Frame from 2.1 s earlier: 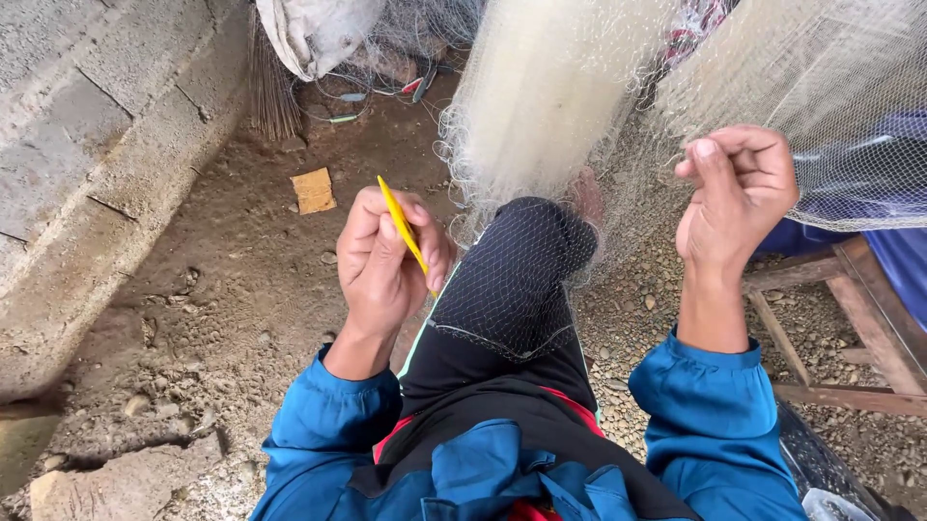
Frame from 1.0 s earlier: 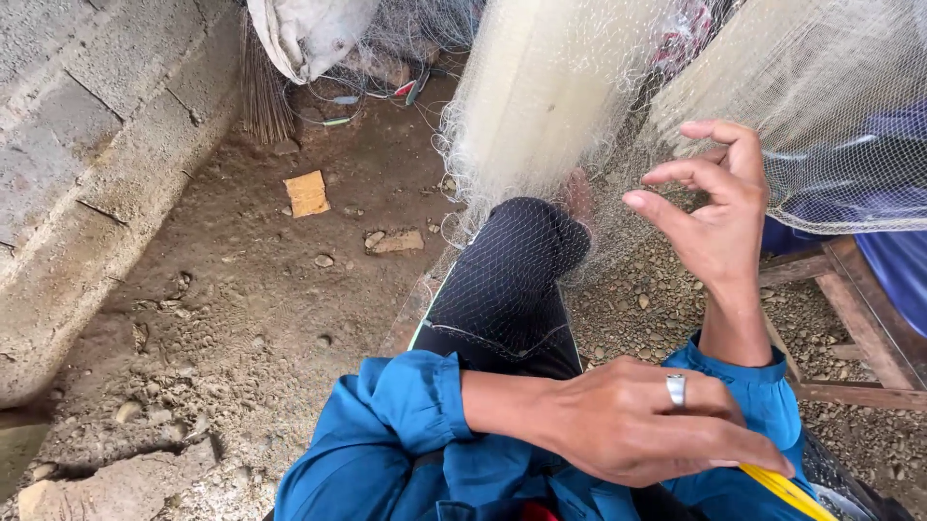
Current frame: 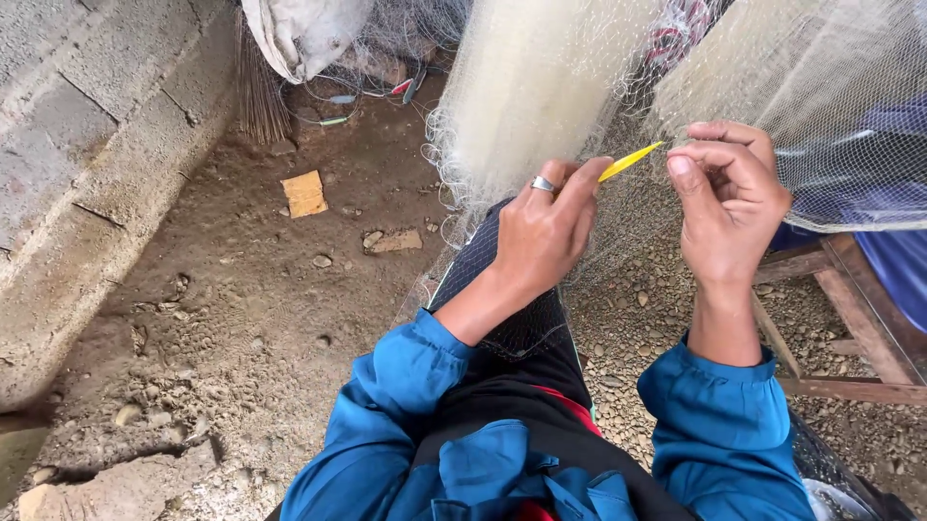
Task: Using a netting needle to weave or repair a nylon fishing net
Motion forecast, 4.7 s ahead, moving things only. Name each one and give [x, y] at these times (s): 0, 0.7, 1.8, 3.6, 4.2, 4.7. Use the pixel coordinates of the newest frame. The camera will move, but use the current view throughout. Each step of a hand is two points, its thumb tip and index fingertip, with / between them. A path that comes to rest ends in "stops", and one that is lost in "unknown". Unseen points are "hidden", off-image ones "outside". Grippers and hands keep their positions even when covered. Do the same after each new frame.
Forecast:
yellow netting needle: [603, 175] [645, 169] [573, 68] hidden [475, 36] [465, 71]
white nylon fishing net: [634, 127] [644, 119] [636, 127] [604, 124] [604, 111] [606, 111]
left hand: [584, 189]/[604, 161] [605, 180]/[639, 162] [537, 29]/[559, 21] unknown
right hand: [674, 157]/[680, 151] [677, 153]/[673, 151] [664, 146]/[681, 139] [596, 166]/[607, 168] [580, 165]/[605, 138] [578, 138]/[581, 132]

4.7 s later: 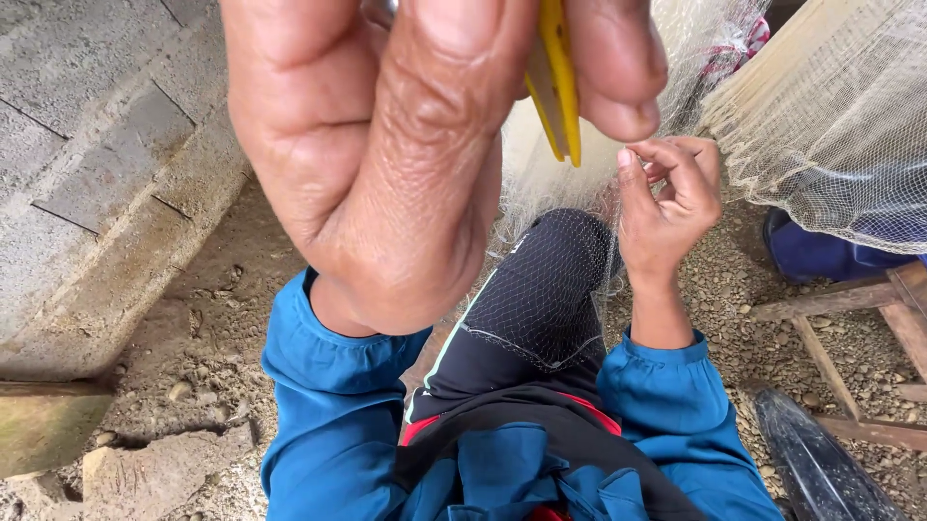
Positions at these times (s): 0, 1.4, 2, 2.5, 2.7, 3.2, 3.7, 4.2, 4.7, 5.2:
yellow netting needle: [555, 72] [722, 31] [558, 27] [533, 298] [504, 311] [507, 357] [520, 333] [564, 241] [531, 200] [434, 254]
white nylon fishing net: [659, 123] [795, 141] [677, 122] [647, 137] [645, 141] [646, 149] [651, 130] [707, 116] [742, 108] [700, 124]
left hand: [442, 43]/[397, 43] [599, 184]/[613, 169] [578, 206]/[607, 189] [555, 315]/[550, 308] [524, 365]/[539, 336] [531, 384]/[527, 386] [571, 377]/[572, 346] [580, 245]/[612, 226] [557, 198]/[583, 170] [460, 256]/[501, 229]
right hand: [630, 148]/[633, 143] [654, 156]/[667, 142] [659, 150]/[659, 156] [621, 293]/[631, 285] [549, 353]/[569, 333] [685, 263]/[687, 257] [756, 156]/[753, 166] [844, 188]/[832, 201] [870, 189]/[873, 192] [793, 171]/[819, 146]

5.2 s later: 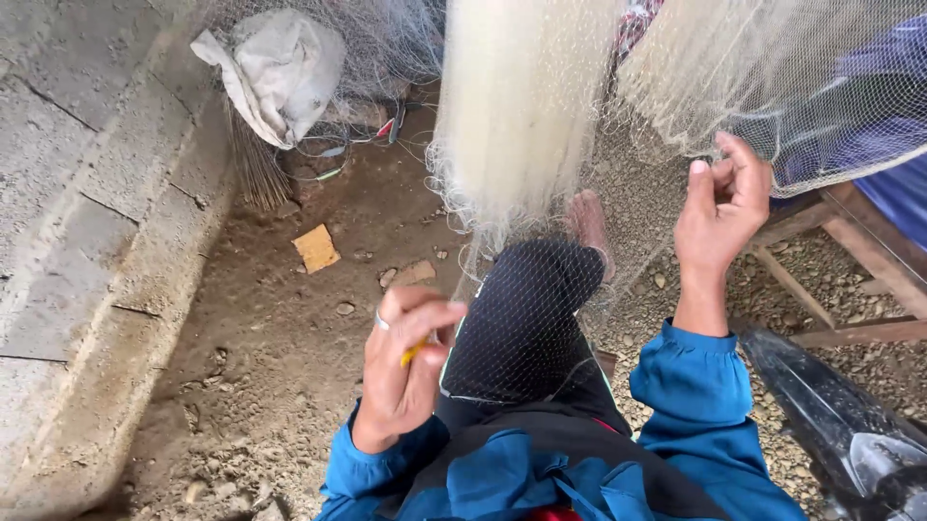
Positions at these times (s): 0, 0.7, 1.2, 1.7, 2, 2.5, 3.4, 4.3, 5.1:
yellow netting needle: [408, 355] [426, 403] [534, 487] outside outside hidden hidden outside [719, 436]
white nylon fishing net: [616, 137] [587, 141] [561, 156] [558, 159] [557, 161] [543, 160] [540, 162] [577, 155] [577, 164]
left hand: [432, 352]/[463, 310] [437, 410]/[477, 365] [551, 496]/[588, 470] outside outside [676, 520]/outside outside/[753, 519] outside/[831, 514] [788, 517]/outside
right hand: [705, 162]/[721, 139] [639, 177]/[669, 147] [584, 183]/[591, 169] [584, 188]/[595, 171] [571, 197]/[575, 170] [564, 196]/[563, 172] [545, 198]/[578, 177] [633, 190]/[636, 193] [630, 202]/[633, 195]

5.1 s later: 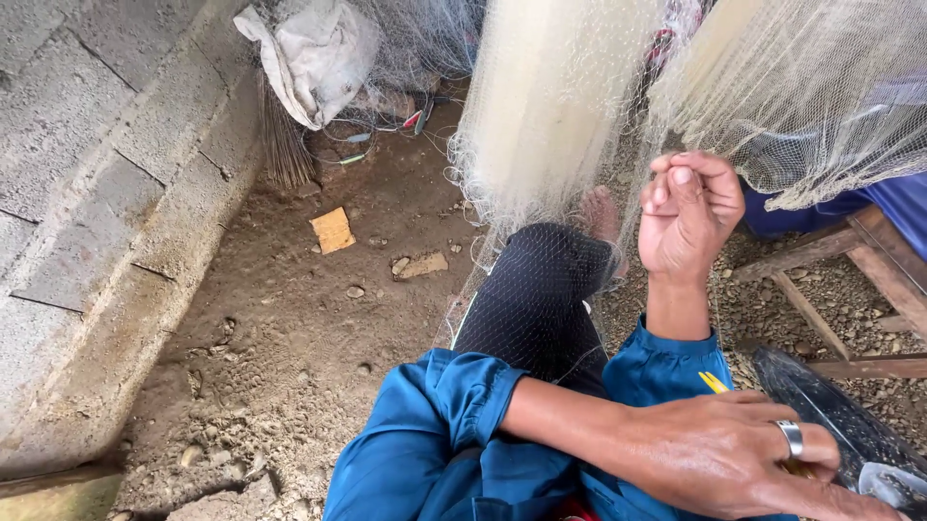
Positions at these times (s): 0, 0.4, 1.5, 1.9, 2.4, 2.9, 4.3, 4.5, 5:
yellow netting needle: [746, 417] [736, 442] [733, 427] [773, 376] [632, 189] [628, 185] [458, 283] [470, 293] [514, 309]
left hand: [814, 502]/[876, 509] outside [803, 514]/[795, 514] [725, 360]/[729, 364] [626, 197]/[638, 177] [623, 190]/[633, 168] [442, 280]/[470, 273] [457, 288]/[483, 281] [502, 307]/[527, 304]
right hand: [676, 171]/[679, 166] [686, 170]/[699, 164] [608, 194]/[648, 166] [671, 176]/[689, 174] [686, 175]/[703, 173] [676, 174]/[690, 172] [663, 164]/[664, 163] [664, 163]/[661, 160] [661, 167]/[648, 157]

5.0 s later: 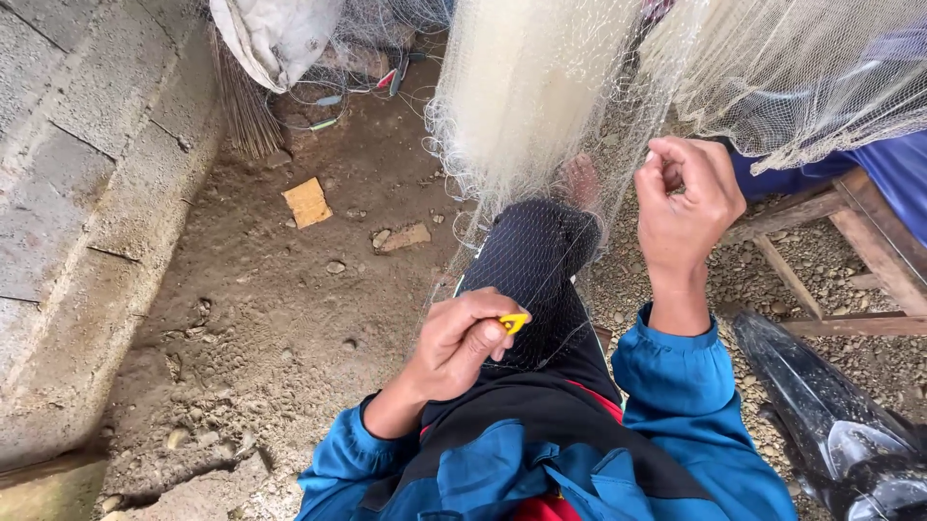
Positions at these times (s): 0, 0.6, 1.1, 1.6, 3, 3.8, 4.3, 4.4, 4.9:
yellow netting needle: [507, 323] [565, 359] [571, 269] [591, 182] [593, 87] [568, 149] [608, 262] [623, 257] [543, 313]
white nylon fishing net: [620, 113] [622, 115] [629, 114] [649, 115] [632, 109] [659, 105] [655, 108] [652, 105] [644, 110]
left hand: [493, 321]/[521, 317] [563, 354]/[585, 349] [553, 274]/[589, 247] [595, 183]/[637, 172] [559, 112]/[599, 77] [645, 169]/[626, 172] [675, 304]/[665, 303] [679, 349]/[668, 341] [539, 327]/[557, 302]
right hand: [663, 154]/[651, 144] [652, 164]/[645, 159] [666, 160]/[668, 164] [670, 174]/[672, 176] [638, 160]/[647, 157] [659, 173]/[664, 168] [652, 184]/[655, 177] [650, 180]/[653, 175] [634, 169]/[637, 167]

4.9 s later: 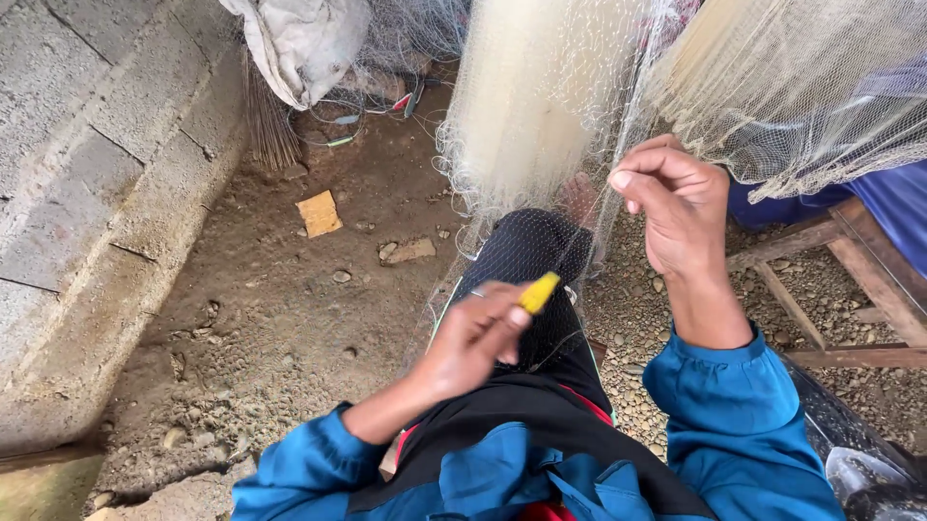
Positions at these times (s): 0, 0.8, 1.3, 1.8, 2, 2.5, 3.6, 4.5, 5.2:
yellow netting needle: [527, 304] [607, 382] [549, 372] [562, 193] [567, 195] [567, 193] [604, 437] [535, 269] [558, 190]
left hand: [523, 316]/[541, 295] [599, 382]/[629, 351] [543, 380]/[582, 351] [546, 185]/[573, 159] [570, 190]/[606, 174] [566, 196]/[602, 176] [597, 417]/[611, 407] [526, 273]/[552, 247] [529, 207]/[558, 183]
right hand: [614, 176]/[618, 174] [611, 184]/[605, 196] [653, 207]/[670, 197] [691, 188]/[671, 187] [678, 192]/[658, 185] [657, 199]/[636, 199] [614, 168]/[597, 178] [632, 180]/[627, 182] [622, 176]/[612, 172]

